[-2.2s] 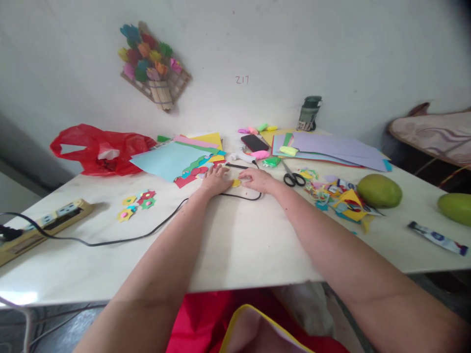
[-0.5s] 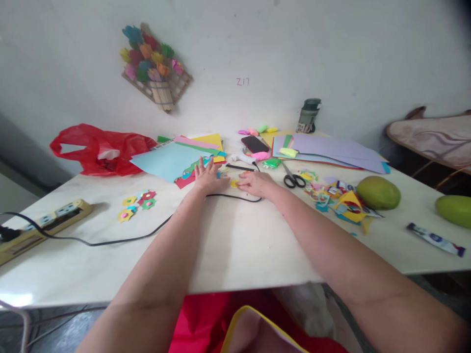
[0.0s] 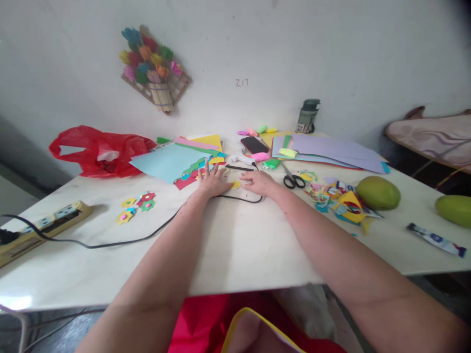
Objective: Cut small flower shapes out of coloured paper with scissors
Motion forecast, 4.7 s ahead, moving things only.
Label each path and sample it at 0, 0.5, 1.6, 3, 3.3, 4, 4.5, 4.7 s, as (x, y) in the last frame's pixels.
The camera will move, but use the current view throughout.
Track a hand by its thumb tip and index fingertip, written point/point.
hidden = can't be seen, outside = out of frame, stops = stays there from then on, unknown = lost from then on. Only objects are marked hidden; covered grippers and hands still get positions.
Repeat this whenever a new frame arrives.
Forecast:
black pen: (237, 168) (237, 168) (237, 168) hidden (240, 163) (257, 161) (250, 171) (248, 175)
left hand: (234, 184)/(225, 170) (235, 183)/(226, 170) (245, 181)/(236, 183) (249, 197)/(241, 188) stops

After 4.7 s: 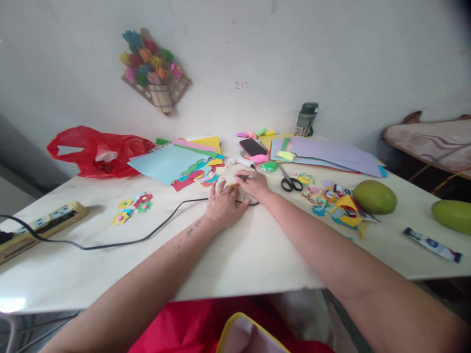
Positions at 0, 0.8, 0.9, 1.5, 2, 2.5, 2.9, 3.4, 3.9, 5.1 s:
left hand: (248, 202)/(241, 192) (205, 182)/(211, 184) (214, 185)/(218, 187) (242, 195)/(236, 186) stops

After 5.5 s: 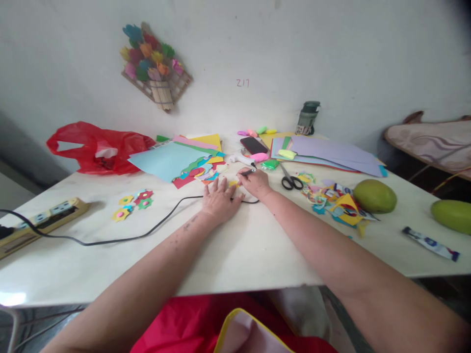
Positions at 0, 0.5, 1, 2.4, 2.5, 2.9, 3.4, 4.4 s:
left hand: (243, 195)/(236, 186) (211, 180)/(211, 170) (234, 191)/(235, 185) (237, 194)/(234, 185) stops

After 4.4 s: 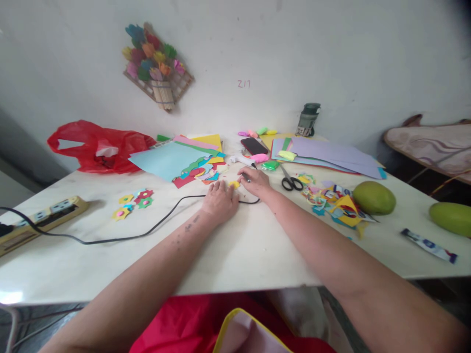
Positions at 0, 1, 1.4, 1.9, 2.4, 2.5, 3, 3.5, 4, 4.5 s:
left hand: (237, 195)/(233, 186) (238, 192)/(233, 181) (232, 191)/(226, 179) (234, 194)/(225, 187) (240, 200)/(232, 194) (240, 200)/(232, 194) (242, 202)/(232, 194) (246, 199)/(235, 184) (247, 199)/(235, 187) unknown

